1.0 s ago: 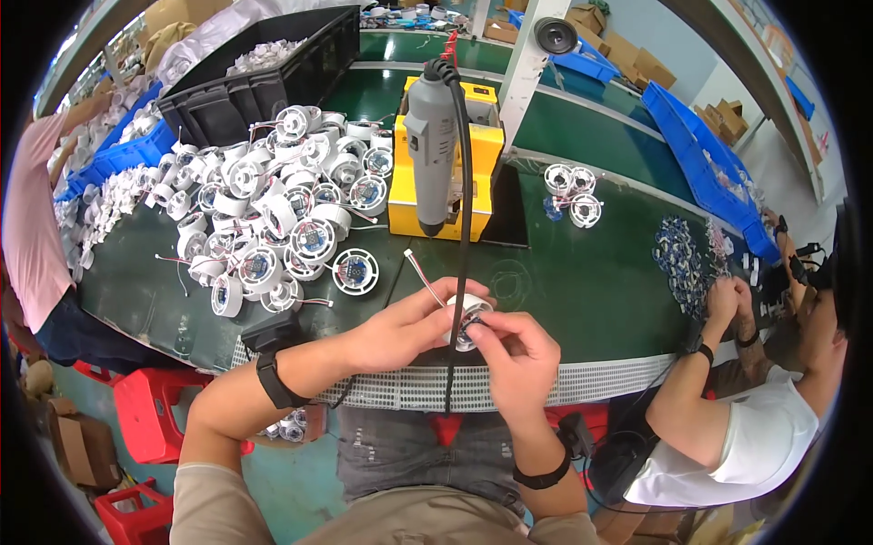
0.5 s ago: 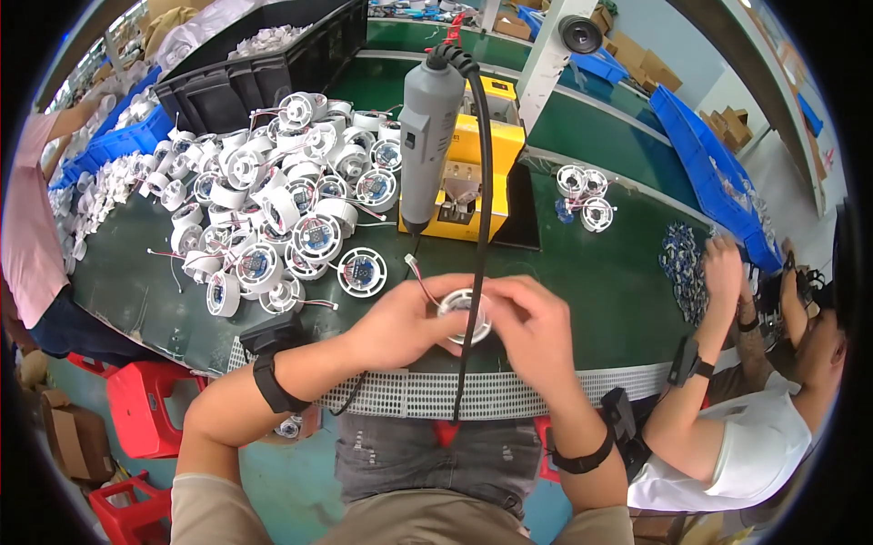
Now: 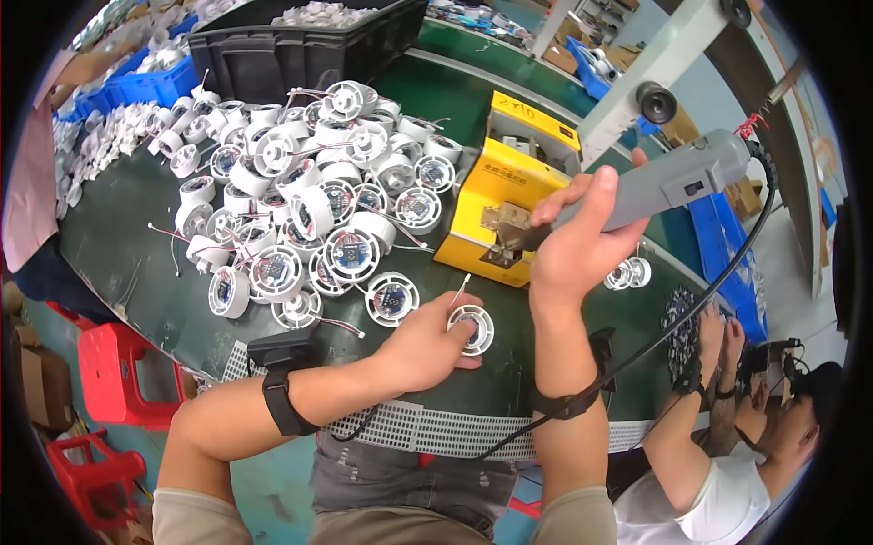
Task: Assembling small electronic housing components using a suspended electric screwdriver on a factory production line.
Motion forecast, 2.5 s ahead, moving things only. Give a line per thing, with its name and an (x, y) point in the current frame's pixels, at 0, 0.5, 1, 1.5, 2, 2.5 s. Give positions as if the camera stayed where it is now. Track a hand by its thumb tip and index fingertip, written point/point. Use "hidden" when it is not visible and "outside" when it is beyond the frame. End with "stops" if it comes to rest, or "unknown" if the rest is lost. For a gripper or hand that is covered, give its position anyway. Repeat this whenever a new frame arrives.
round white housing with wire lead: (471, 330) (469, 332) (467, 322) (466, 322) (457, 322) (445, 299)
gray electric screwdriver: (652, 189) (631, 176) (637, 269) (613, 264) (568, 275) (478, 187)
left hand: (472, 323)/(479, 310) (471, 327)/(474, 313) (470, 317)/(470, 306) (468, 314)/(469, 301) (457, 313)/(461, 296) (451, 320)/(472, 283)
right hand: (603, 175)/(624, 151) (588, 165)/(600, 147) (593, 260)/(606, 220) (556, 269)/(570, 231) (554, 310)/(544, 247) (629, 251)/(637, 257)

